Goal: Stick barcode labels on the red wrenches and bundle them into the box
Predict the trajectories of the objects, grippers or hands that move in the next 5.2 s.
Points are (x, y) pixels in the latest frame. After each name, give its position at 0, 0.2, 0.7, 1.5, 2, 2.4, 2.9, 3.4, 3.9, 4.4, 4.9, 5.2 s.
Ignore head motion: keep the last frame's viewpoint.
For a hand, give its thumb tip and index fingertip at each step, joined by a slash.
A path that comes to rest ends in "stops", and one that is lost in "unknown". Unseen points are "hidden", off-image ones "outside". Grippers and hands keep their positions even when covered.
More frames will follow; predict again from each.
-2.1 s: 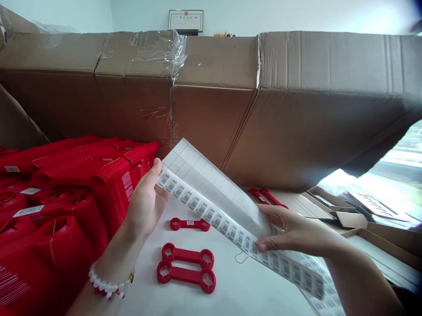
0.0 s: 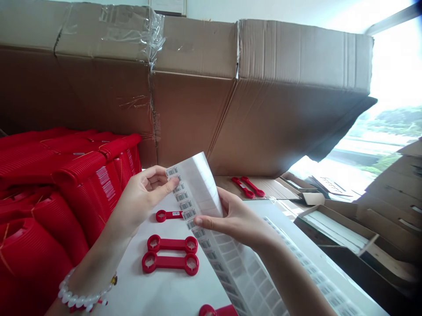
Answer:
barcode label sheet: (221, 241) (222, 243) (220, 243) (232, 239) (308, 218) (311, 216) (305, 220) (280, 222) (280, 224) (281, 227) (267, 235) (243, 233)
pair of red wrenches: (223, 312) (223, 312) (223, 312) (223, 312) (245, 315) outside (241, 310) (239, 302) (241, 303) (248, 292) (239, 220) (216, 206)
left hand: (184, 179)/(178, 180) (184, 181)/(180, 179) (178, 172)/(173, 177) (176, 176)/(151, 162) outside/(233, 315) outside/(231, 307) (228, 315)/(226, 304) (225, 308)/(226, 301) (223, 308)/(231, 299) (235, 299)/(227, 297) (218, 201)/(206, 224) (212, 202)/(204, 223)
right hand: (193, 222)/(191, 197) (193, 217)/(193, 198) (191, 222)/(189, 195) (199, 206)/(203, 188) (277, 176)/(285, 163) (284, 177)/(292, 163) (273, 179)/(281, 167) (253, 183)/(258, 175) (253, 184)/(257, 175) (250, 183)/(255, 177) (231, 198)/(225, 185) (229, 211)/(218, 187)

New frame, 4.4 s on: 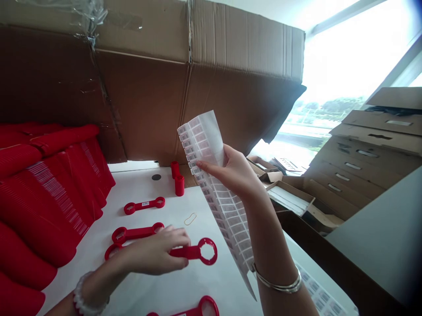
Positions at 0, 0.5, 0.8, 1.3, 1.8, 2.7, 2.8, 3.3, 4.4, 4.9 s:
barcode label sheet: (220, 195) (203, 203) (180, 203) (176, 200) (170, 201) (191, 190) (191, 190) (189, 190) (178, 195) (194, 189)
pair of red wrenches: (185, 252) (138, 185) (130, 178) (111, 181) (104, 181) (132, 160) (132, 160) (131, 160) (129, 163) (133, 162)
barcode label: hidden hidden hidden hidden (134, 151) (155, 172) (155, 172) (155, 173) (149, 171) (162, 173)
barcode label: hidden hidden hidden hidden hidden (143, 203) (143, 204) (142, 202) hidden (133, 163)
left hand: (185, 262)/(179, 262) (163, 179)/(153, 202) (161, 182)/(155, 202) (146, 159)/(147, 168) (133, 148)/(132, 156) (154, 171)/(152, 178) (154, 171)/(152, 179) (154, 169)/(153, 179) (157, 167)/(144, 166) (140, 167)/(136, 169)
right hand: (195, 161)/(203, 156) (174, 175)/(175, 165) (168, 186)/(166, 167) (156, 171)/(164, 172) (151, 174)/(155, 177) (175, 152)/(181, 154) (175, 151)/(181, 154) (174, 153)/(180, 157) (164, 155)/(173, 157) (179, 150)/(188, 152)

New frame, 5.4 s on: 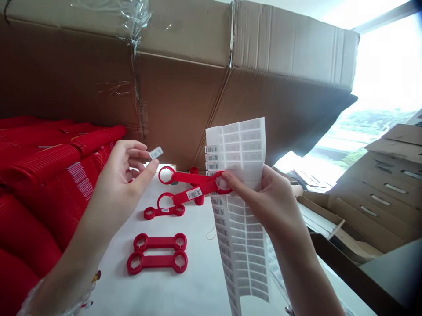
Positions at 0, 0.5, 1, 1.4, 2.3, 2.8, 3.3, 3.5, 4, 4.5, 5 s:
barcode label sheet: (239, 215) (242, 218) (242, 217) (239, 220) (240, 213) (241, 212) (341, 191) (365, 201) (384, 216) (361, 219) (357, 224)
pair of red wrenches: (194, 187) (191, 197) (190, 200) (188, 202) (199, 196) (196, 199) (219, 290) outside outside outside outside
barcode label: (194, 193) (192, 206) (189, 208) (186, 210) (198, 197) hidden hidden hidden hidden hidden hidden
barcode label: (156, 153) (186, 188) (185, 189) (186, 189) hidden hidden hidden hidden hidden hidden hidden
left hand: (163, 159)/(150, 153) (187, 185)/(173, 178) (185, 183)/(174, 178) (189, 179)/(165, 171) (197, 205)/(189, 212) (203, 199)/(198, 212) (220, 284)/(212, 309) outside outside outside outside
right hand: (220, 171)/(225, 166) (222, 173)/(226, 170) (219, 178)/(224, 173) (216, 178)/(223, 176) (223, 169)/(227, 165) (222, 179)/(226, 166) (326, 158)/(339, 147) (350, 165)/(356, 154) (365, 175)/(368, 160) (347, 178)/(346, 164) (341, 179)/(341, 171)

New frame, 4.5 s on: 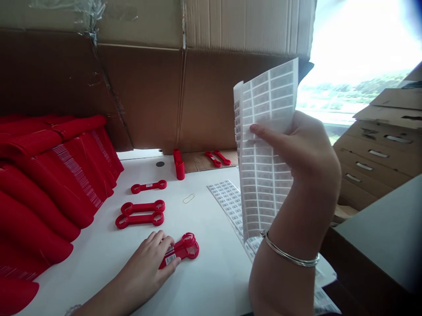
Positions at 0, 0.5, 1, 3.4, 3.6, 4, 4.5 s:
barcode label sheet: (264, 155) (259, 159) (255, 161) (240, 163) (227, 172) (210, 173) (196, 174)
pair of red wrenches: (170, 252) (169, 254) (172, 260) (150, 183) stops
labeled red wrench: (171, 259) (170, 259) (171, 263) (148, 186) (148, 186) (148, 186) hidden
stack of red wrenches: (142, 207) (142, 207) (142, 207) (142, 207) (145, 206) (147, 204) (148, 177)
left hand: (177, 253)/(176, 252) (173, 259)/(172, 259) (173, 266)/(174, 263) (152, 194)/(152, 187) (152, 207)/(149, 204) (152, 208)/(148, 206) (155, 178)/(148, 192)
right hand: (250, 126)/(260, 118) (245, 127)/(254, 124) (241, 128)/(250, 127) (224, 131)/(233, 133) (207, 135)/(215, 135) (191, 128)/(199, 128) (176, 131)/(180, 133)

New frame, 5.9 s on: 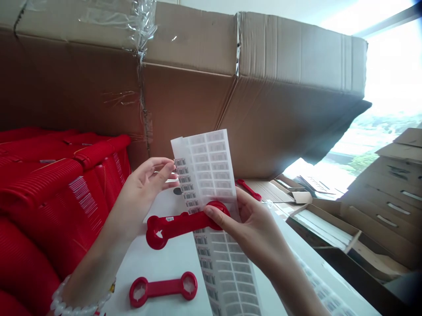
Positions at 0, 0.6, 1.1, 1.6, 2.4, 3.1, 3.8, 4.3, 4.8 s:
barcode label sheet: (214, 224) (219, 230) (219, 231) (244, 216) (257, 214) (251, 212) (244, 205) (240, 206) (234, 218)
stack of red wrenches: (188, 223) (196, 215) (195, 217) (218, 199) (232, 201) (227, 202) (217, 193) (215, 195) (210, 200)
barcode label: (180, 162) (176, 175) (177, 177) (215, 209) (217, 203) (212, 202) (215, 193) (208, 195) (206, 200)
barcode label: hidden hidden hidden (201, 268) (211, 264) (213, 247) (152, 144) (174, 154) (175, 159)
left hand: (175, 160)/(176, 163) (176, 165)/(171, 173) (177, 164)/(173, 169) (212, 199)/(207, 212) (211, 196)/(213, 207) (214, 194)/(205, 208) (212, 192)/(174, 175) (204, 183)/(176, 165) (201, 184)/(188, 186)
right hand: (204, 203)/(205, 195) (207, 200)/(211, 192) (208, 200)/(212, 195) (237, 183)/(235, 177) (249, 188)/(247, 176) (242, 191)/(243, 178) (244, 181)/(240, 175) (242, 185)/(240, 178) (232, 193)/(225, 180)

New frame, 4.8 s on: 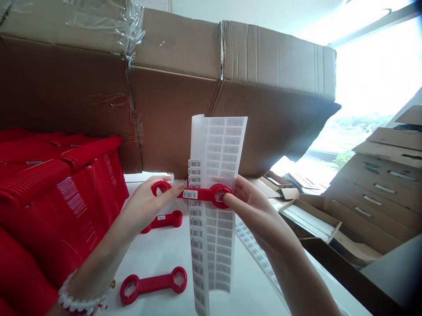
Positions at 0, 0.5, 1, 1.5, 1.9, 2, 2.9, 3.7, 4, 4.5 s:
barcode label sheet: (215, 209) (228, 203) (221, 216) (219, 216) (217, 217) (218, 217) (217, 216) (222, 207) (227, 205) (227, 208)
stack of red wrenches: (194, 194) (208, 199) (204, 194) (205, 200) (204, 205) (205, 206) (204, 203) (206, 198) (208, 194) (206, 193)
barcode label: (191, 194) (212, 202) hidden hidden hidden hidden hidden hidden hidden hidden
barcode label: (162, 157) (163, 162) (164, 167) (193, 204) (196, 204) (196, 206) (197, 201) (200, 197) (209, 194) hidden
left hand: (186, 180)/(176, 182) (185, 192)/(198, 202) (172, 170)/(167, 169) (192, 192)/(175, 188) (197, 190)/(177, 187) (196, 192)/(177, 188) (197, 187)/(174, 177) (189, 181)/(184, 184) (184, 178)/(191, 194) (182, 182)/(181, 198)
right hand: (213, 186)/(208, 176) (231, 177)/(223, 174) (233, 188)/(226, 197) (234, 194)/(229, 204) (234, 202)/(231, 211) (233, 200)/(232, 209) (233, 197)/(233, 206) (237, 191)/(241, 201) (239, 181)/(226, 176) (229, 180)/(219, 181)

